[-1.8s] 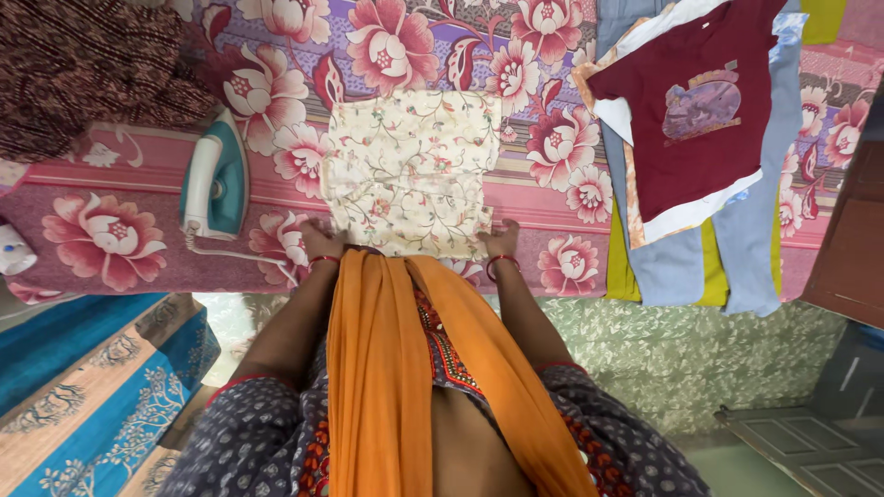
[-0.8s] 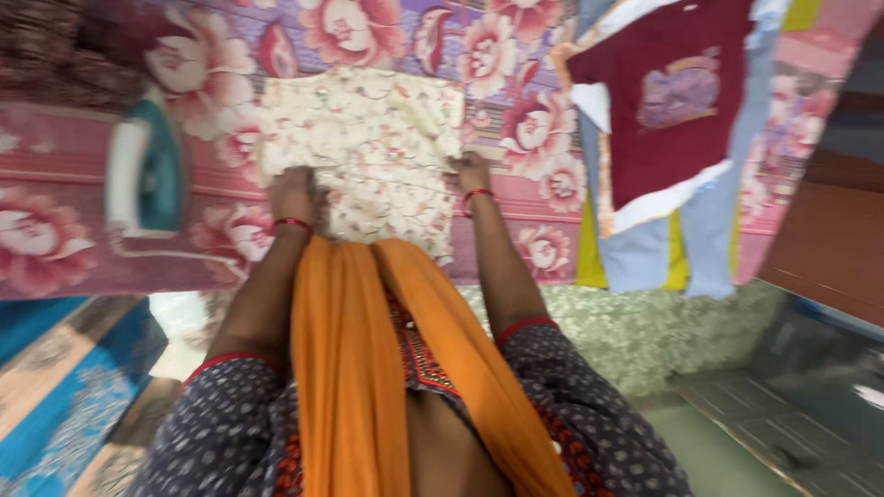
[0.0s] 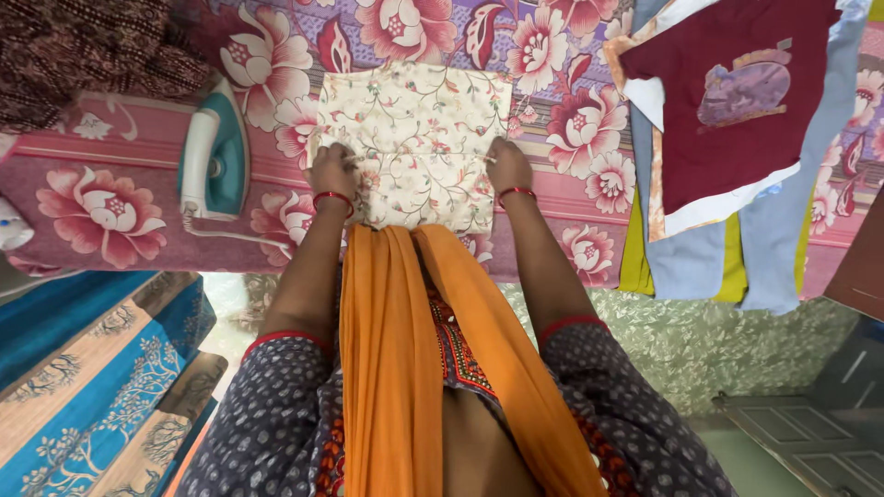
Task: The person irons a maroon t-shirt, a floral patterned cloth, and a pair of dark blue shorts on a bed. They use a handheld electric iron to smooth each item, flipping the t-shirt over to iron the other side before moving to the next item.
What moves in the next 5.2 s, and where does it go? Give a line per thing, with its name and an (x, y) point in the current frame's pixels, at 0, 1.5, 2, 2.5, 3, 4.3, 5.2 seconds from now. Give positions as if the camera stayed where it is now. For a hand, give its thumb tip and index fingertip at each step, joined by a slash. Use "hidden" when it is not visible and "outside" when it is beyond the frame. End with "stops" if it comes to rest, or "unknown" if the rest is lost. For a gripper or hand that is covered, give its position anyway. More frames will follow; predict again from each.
teal and white electric iron: (214, 156) (366, 193) (382, 192) (392, 201) (442, 193) (456, 213) (465, 183)
left hand: (350, 169)/(349, 155) (301, 289)/(299, 279) (308, 266)/(314, 259) (307, 258)/(308, 250) (399, 227)/(376, 197) (378, 225)/(371, 190) (357, 169)/(345, 166)
right hand: (492, 159)/(497, 150) (379, 208)/(383, 198) (393, 206)/(395, 187) (409, 210)/(406, 191) (454, 202)/(456, 186) (477, 228)/(472, 213) (487, 204)/(485, 188)

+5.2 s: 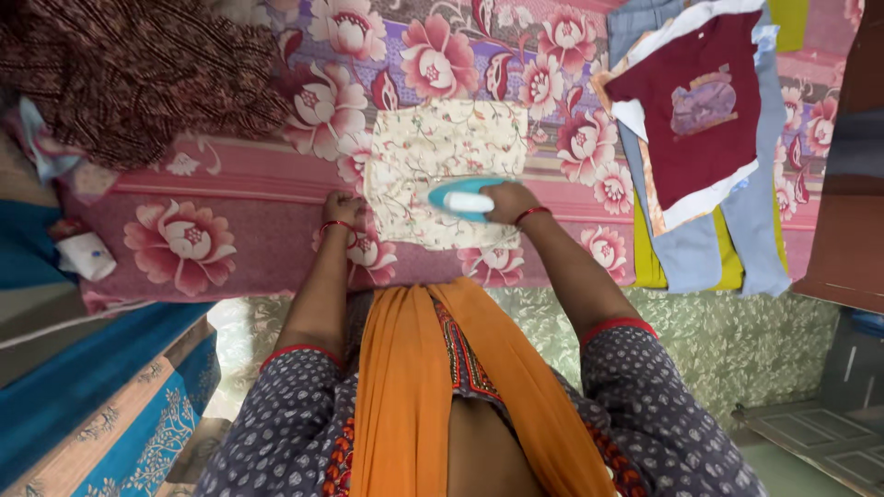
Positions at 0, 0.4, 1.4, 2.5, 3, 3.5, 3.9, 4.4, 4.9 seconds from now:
teal and white electric iron: (466, 200) (425, 151) (516, 137) (469, 126) (549, 132) (460, 234) (499, 217) (553, 217) (582, 205)
cream floral garment: (447, 171) (447, 171) (447, 171) (447, 171) (447, 171) (447, 171) (447, 171) (440, 163) (450, 152)
left hand: (365, 198)/(354, 196) (348, 180)/(339, 183) (411, 186)/(402, 143) (408, 195)/(399, 152) (398, 187)/(395, 153) (361, 224)/(341, 222) (358, 224)/(347, 223) (398, 200)/(386, 185) (387, 153)/(394, 164)
right hand: (486, 217)/(483, 203) (432, 170)/(440, 145) (513, 147)/(527, 143) (470, 150)/(480, 138) (539, 138)/(553, 137) (447, 259)/(455, 237) (491, 229)/(509, 217) (545, 227)/(574, 207) (449, 197)/(428, 177)

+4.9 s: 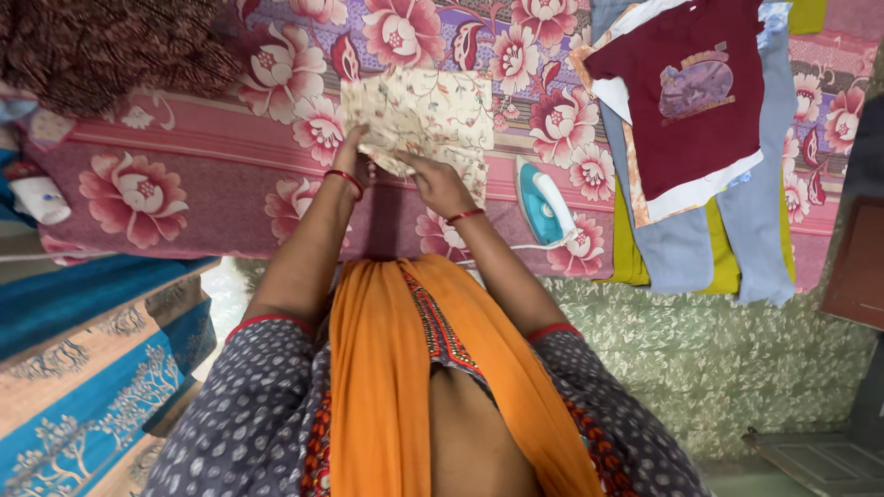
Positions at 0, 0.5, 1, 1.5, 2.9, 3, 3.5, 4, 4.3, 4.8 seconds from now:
teal and white electric iron: (544, 203) (544, 203) (544, 203) (525, 180) (340, 126) (342, 121) (261, 98) (277, 154) (306, 93) (306, 76)
cream floral garment: (421, 127) (451, 179) (400, 100) (389, 92) (368, 90) stops
left hand: (367, 128)/(376, 140) (360, 136)/(350, 102) (335, 93)/(301, 61) (309, 150)/(297, 152) (299, 157)/(296, 163) (305, 166)/(301, 170) (293, 175)/(290, 173) (255, 160)/(249, 153) (333, 195)/(333, 161) (328, 208)/(325, 155)
right hand: (419, 173)/(397, 151) (526, 200)/(519, 171) (523, 130)/(533, 108) (528, 199)/(554, 192) (379, 166)/(393, 145) (384, 157)/(404, 138) (331, 153)/(344, 131) (327, 195)/(337, 171) (364, 143)/(382, 124) (360, 132)/(373, 105)

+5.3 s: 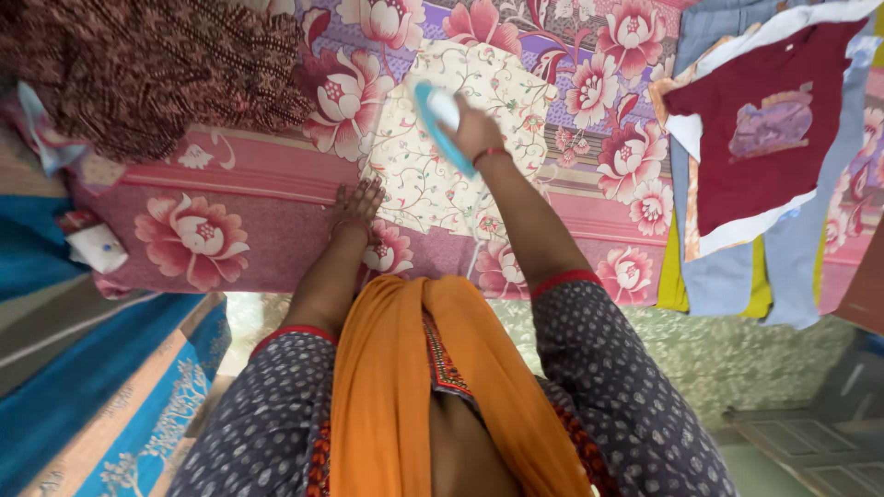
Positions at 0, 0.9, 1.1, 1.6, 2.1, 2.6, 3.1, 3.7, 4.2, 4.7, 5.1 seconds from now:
teal and white electric iron: (443, 124) (499, 223) (510, 218) (433, 217) (502, 193) (524, 184) (525, 137) (461, 234) (430, 239) (316, 205) (207, 166)
left hand: (379, 246)/(381, 190) (375, 236)/(375, 183) (372, 239)/(374, 186) (378, 231)/(381, 219) (445, 238)/(439, 195) (441, 242)/(436, 195) (441, 242)/(440, 194) (391, 229)/(392, 223) (366, 233)/(369, 227) (287, 237)/(289, 230) (204, 212)/(207, 201)
right hand: (439, 125)/(458, 97) (493, 230)/(500, 206) (499, 219)/(510, 196) (423, 229)/(431, 202) (495, 186)/(518, 177) (512, 170)/(538, 161) (512, 125)/(538, 116) (453, 234)/(461, 207) (427, 234)/(445, 212) (323, 201)/(346, 181) (215, 181)/(238, 162)

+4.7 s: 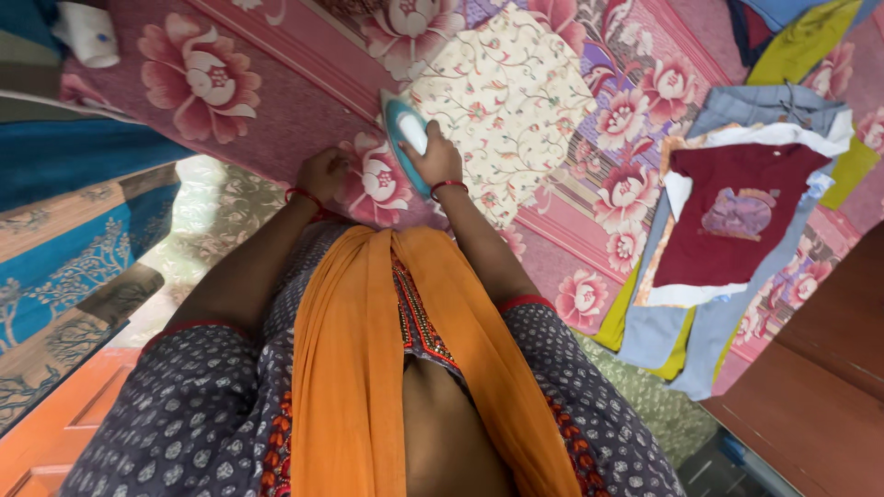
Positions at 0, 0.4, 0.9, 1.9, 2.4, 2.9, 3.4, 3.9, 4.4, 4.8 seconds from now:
teal and white electric iron: (409, 141) (315, 55) (378, 106) stops
cream floral garment: (500, 108) (500, 108) (503, 118) (624, 216) (790, 360) (770, 233) stops
left hand: (344, 164)/(348, 158) (302, 102)/(310, 92) (435, 167)/(441, 140) (599, 238)/(608, 231) (790, 341)/(779, 328) (828, 192)/(837, 170) (636, 202)/(649, 182) (530, 213)/(539, 190) (488, 205)/(488, 179) (478, 201)/(479, 175)
right hand: (400, 142)/(428, 132) (301, 79)/(327, 71) (513, 221)/(509, 228) (694, 273)/(691, 264) (851, 414)/(846, 413) (849, 228)/(861, 232) (627, 254)/(658, 236) (547, 221)/(576, 194) (501, 225)/(502, 195) (488, 205)/(491, 174)

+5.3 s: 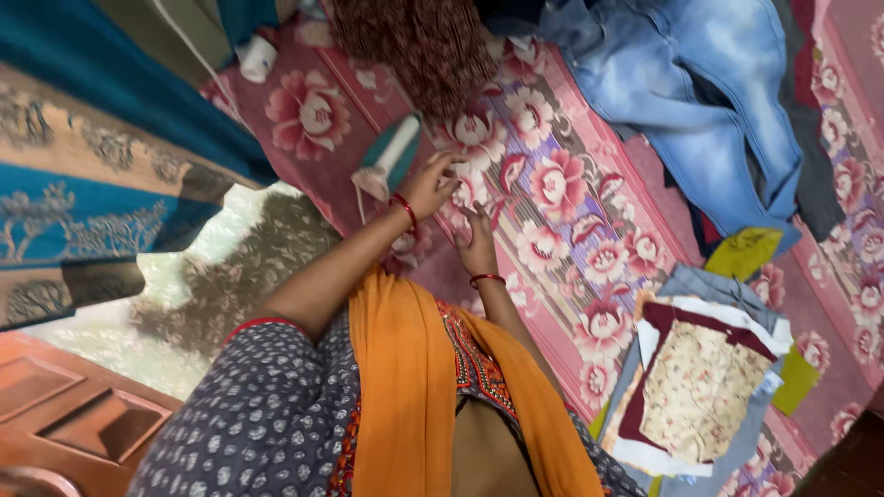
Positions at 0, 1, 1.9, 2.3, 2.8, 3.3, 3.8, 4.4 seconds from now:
dark blue shorts: hidden outside (593, 178) (639, 328) (676, 345) (600, 343) (650, 322) (626, 382)
brown patterned garment: (414, 48) outside (434, 14) stops
left hand: (458, 182)/(465, 160) (388, 2)/outside (642, 144)/(651, 139) (625, 281)/(628, 269) (708, 309)/(702, 296) (619, 322)/(614, 331) (667, 291)/(679, 305) (612, 298)/(636, 315)
right hand: (457, 234)/(463, 208) (492, 10)/outside (647, 294)/(643, 283) (744, 385)/(722, 337) (587, 366)/(628, 327) (604, 358)/(624, 374) (516, 363)/(520, 355) (694, 413)/(690, 399)

